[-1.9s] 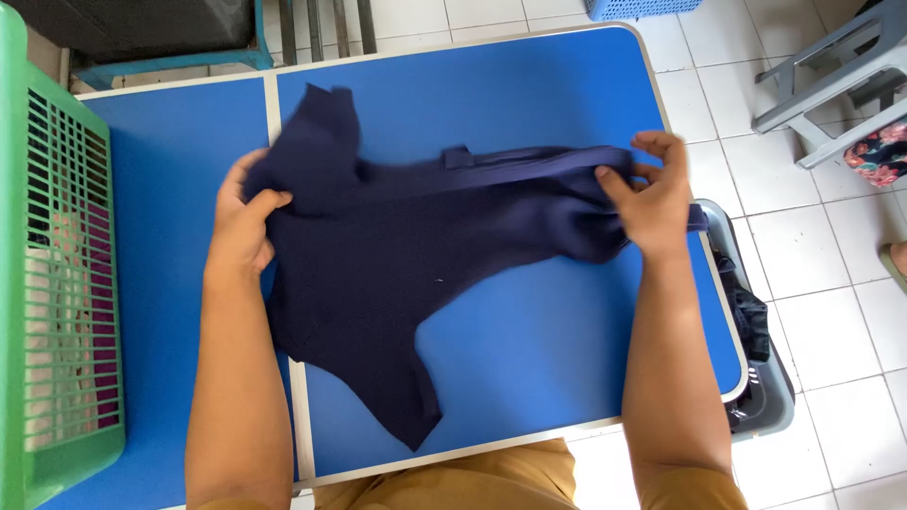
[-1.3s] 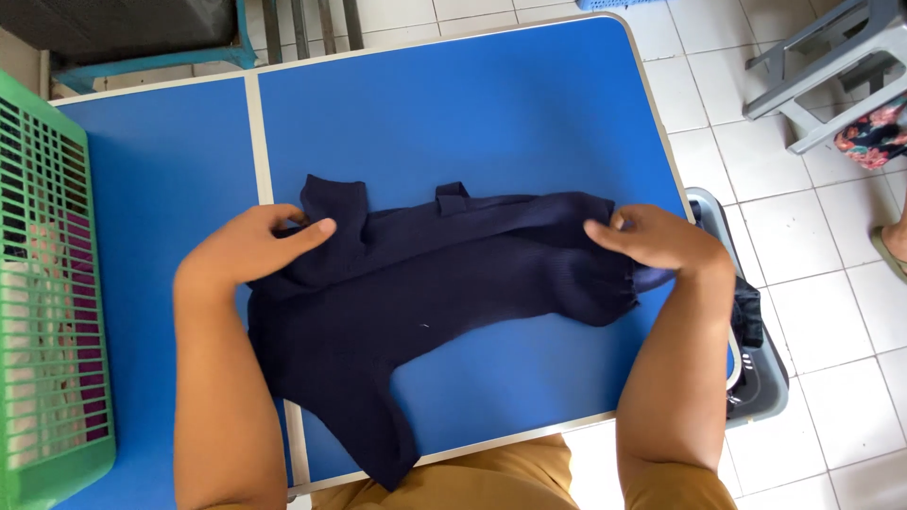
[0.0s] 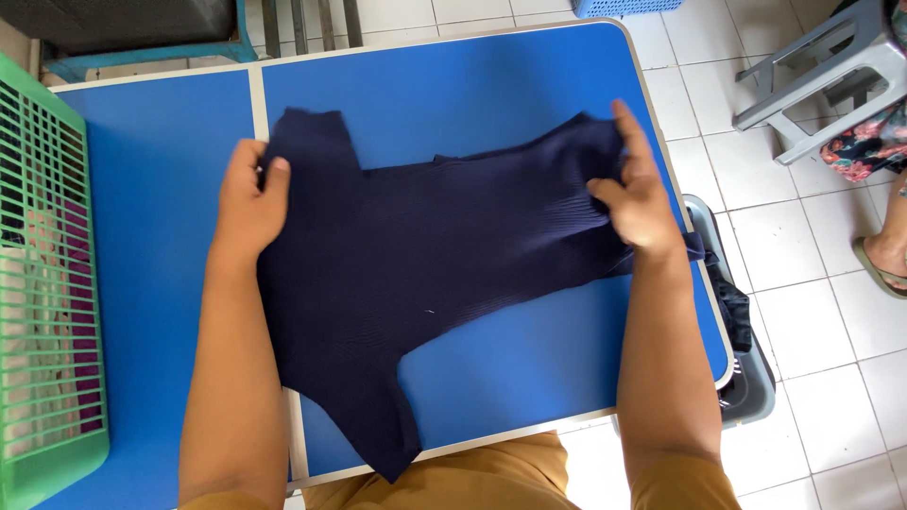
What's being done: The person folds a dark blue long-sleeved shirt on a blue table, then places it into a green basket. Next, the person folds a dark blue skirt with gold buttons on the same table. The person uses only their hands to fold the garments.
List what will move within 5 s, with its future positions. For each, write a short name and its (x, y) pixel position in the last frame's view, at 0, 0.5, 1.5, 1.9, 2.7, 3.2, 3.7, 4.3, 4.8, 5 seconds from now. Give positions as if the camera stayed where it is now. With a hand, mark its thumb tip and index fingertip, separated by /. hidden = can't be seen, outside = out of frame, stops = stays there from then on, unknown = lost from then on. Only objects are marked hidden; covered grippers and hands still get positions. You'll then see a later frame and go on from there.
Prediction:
dark blue ribbed shirt: (418, 248) (416, 233) (401, 221) (399, 220) (394, 235) (398, 245) (400, 238) (415, 239) stops
left hand: (276, 161)/(278, 161) (281, 168)/(261, 173) (231, 161)/(196, 162) (421, 297)/(367, 300) (380, 415)/(393, 385) (404, 459)/(390, 412) (288, 286)/(243, 267) (276, 190)/(213, 175) (252, 159)/(247, 174) (260, 146)/(260, 163)
right hand: (590, 184)/(614, 105) (598, 179)/(627, 168) (615, 214)/(617, 213) (580, 214)/(614, 222) (589, 214)/(597, 188) (627, 179)/(621, 192) (604, 227)/(627, 243) (585, 164)/(614, 158) (597, 131)/(597, 141) (594, 129)/(597, 131)

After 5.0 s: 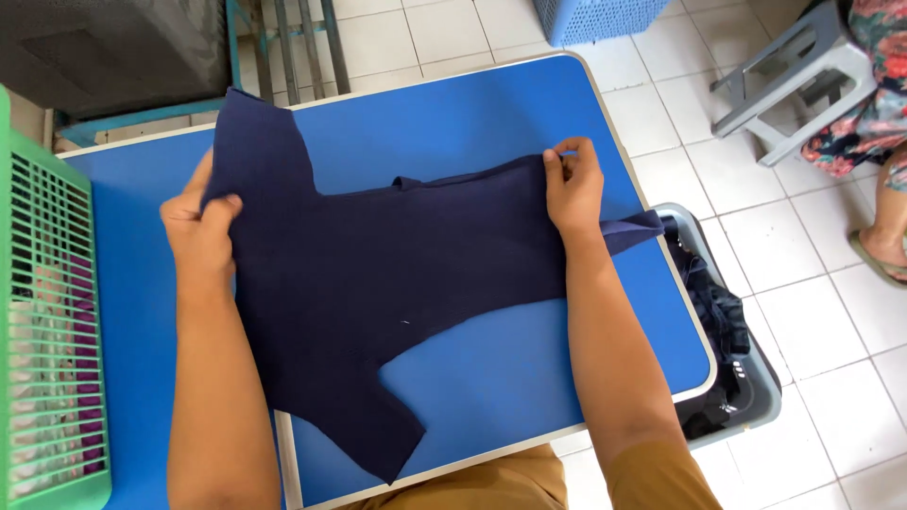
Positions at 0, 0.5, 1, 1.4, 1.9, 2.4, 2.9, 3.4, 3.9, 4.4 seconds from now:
dark blue ribbed shirt: (390, 266) (405, 265) (395, 264) (403, 269) (404, 266) (374, 276) (406, 269) (394, 273) (396, 270) (397, 266)
left hand: (241, 192)/(241, 208) (250, 217)/(239, 202) (322, 277)/(284, 242) (326, 272)/(286, 239) (571, 295)/(559, 240) (494, 226)/(490, 234) (335, 371)/(297, 316) (334, 379)/(283, 320) (296, 314)/(273, 321) (231, 230)/(222, 234)
right hand: (554, 152)/(557, 153) (563, 165)/(571, 133) (353, 389)/(336, 335) (584, 283)/(594, 241) (608, 275)/(611, 268) (600, 283)/(603, 279) (585, 278)/(613, 268) (374, 416)/(361, 360) (516, 243)/(530, 234) (540, 156)/(543, 151)

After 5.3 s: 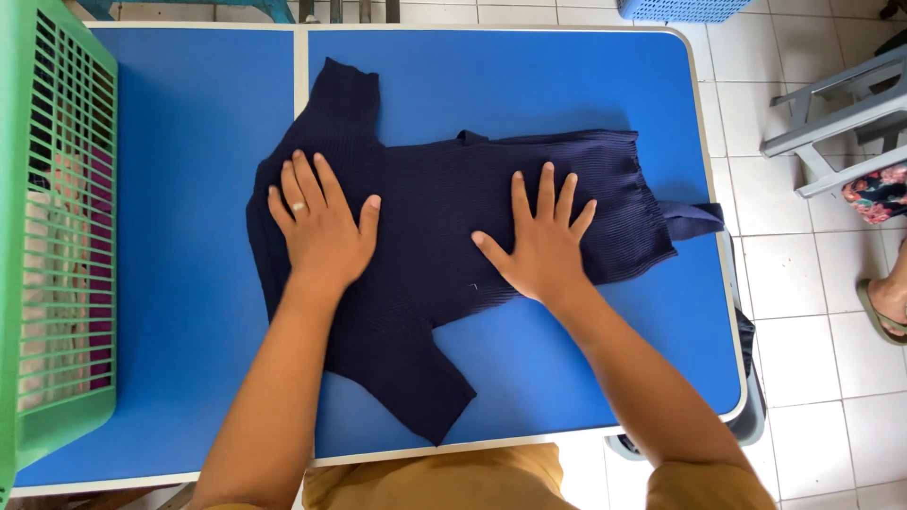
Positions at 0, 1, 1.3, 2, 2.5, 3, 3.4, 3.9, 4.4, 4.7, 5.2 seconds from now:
dark blue ribbed shirt: (442, 227) (450, 236) (450, 233) (453, 239) (455, 236) (455, 238) (438, 238) (433, 241) (447, 238) (468, 235) (480, 235)
left hand: (375, 201)/(320, 160) (384, 380)/(344, 312) (362, 355)/(319, 287) (353, 368)/(350, 363) (322, 280)/(315, 285) (316, 307)/(316, 305) (295, 330)/(300, 311) (363, 278)/(355, 236) (349, 252)/(339, 197) (344, 257)/(338, 207) (349, 245)/(307, 245)
right hand: (474, 232)/(519, 179) (521, 241)/(552, 190) (619, 206)/(662, 189) (662, 246)/(667, 241) (654, 240)/(665, 245) (490, 302)/(487, 281) (453, 268)/(449, 278) (364, 98)/(372, 89) (461, 262)/(457, 216) (606, 214)/(641, 170) (611, 213)/(646, 174)

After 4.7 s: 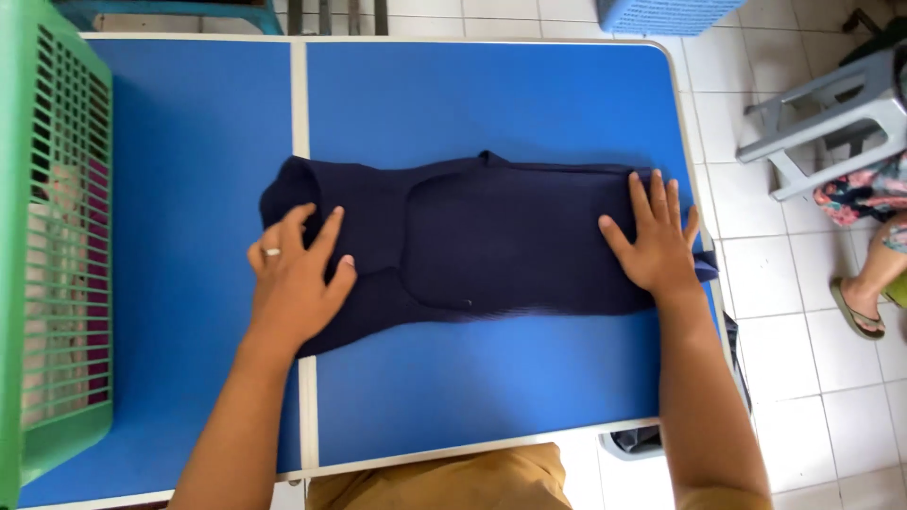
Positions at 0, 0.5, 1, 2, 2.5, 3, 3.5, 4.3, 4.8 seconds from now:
dark blue ribbed shirt: (468, 241) (479, 241) (458, 258) (548, 259) (503, 297) (494, 284) (489, 283) (497, 289) (499, 299)
left hand: (347, 264)/(340, 215) (351, 252)/(308, 253) (298, 261)/(283, 238) (494, 204)/(470, 186) (437, 222)/(415, 234) (412, 188)/(397, 214) (405, 174)/(395, 194) (409, 247)/(390, 257) (436, 276)/(410, 236)
right hand: (600, 220)/(631, 178) (605, 219)/(637, 181) (577, 238)/(605, 188) (630, 220)/(639, 200) (601, 240)/(606, 248) (584, 237)/(589, 229) (589, 229)/(576, 234) (581, 356)/(596, 300) (569, 363)/(602, 304)

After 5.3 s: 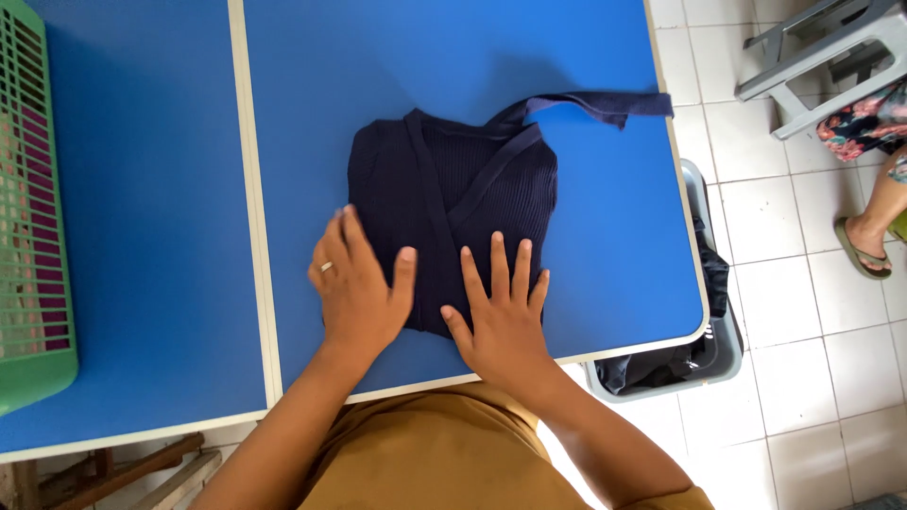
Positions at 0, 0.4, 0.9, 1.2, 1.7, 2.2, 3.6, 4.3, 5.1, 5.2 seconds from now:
dark blue ribbed shirt: (451, 227) (456, 232) (465, 236) (464, 240) (457, 237) (450, 243) (438, 232) (427, 225) (457, 177) (433, 164)
left hand: (410, 253)/(351, 209) (416, 261)/(368, 236) (430, 239)/(412, 223) (412, 242)/(406, 212) (388, 203)/(378, 171) (385, 226)/(389, 210) (388, 307)/(359, 321) (366, 308)/(368, 262) (285, 308)/(289, 306) (295, 307)/(299, 300)
right hand: (445, 306)/(465, 250) (597, 161)/(603, 117) (588, 149)/(594, 150) (571, 193)/(584, 209) (509, 251)/(534, 238) (500, 268)/(496, 255) (490, 285)/(505, 261) (470, 322)/(446, 263) (492, 203)/(494, 153) (476, 183)/(467, 122)

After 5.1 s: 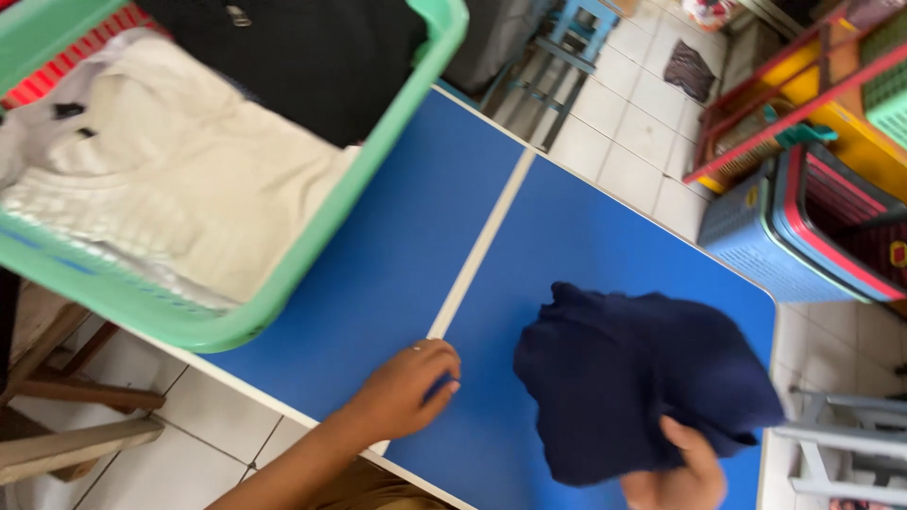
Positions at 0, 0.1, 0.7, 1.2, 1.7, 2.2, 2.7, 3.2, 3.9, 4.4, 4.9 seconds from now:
dark blue ribbed shirt: (638, 380) (635, 363) (104, 110) (152, 176) (165, 177) (168, 180) (172, 183) (172, 183) hidden hidden hidden
left hand: (453, 382)/(454, 382) (457, 386)/(462, 381) (444, 385)/(448, 382) (446, 381)/(454, 377) (443, 380)/(444, 383) (444, 379)/(430, 391) (440, 379)/(436, 388) (460, 383)/(458, 382) (473, 355)/(480, 323) (561, 356)/(556, 329) (544, 348)/(548, 323)
right hand: (666, 420)/(679, 385) (675, 404)/(681, 357) (263, 111)/(234, 62) (245, 246)/(269, 157) (292, 147)/(277, 109) (205, 291)/(216, 167) (174, 201)/(170, 178) (596, 403)/(594, 380) outside outside outside

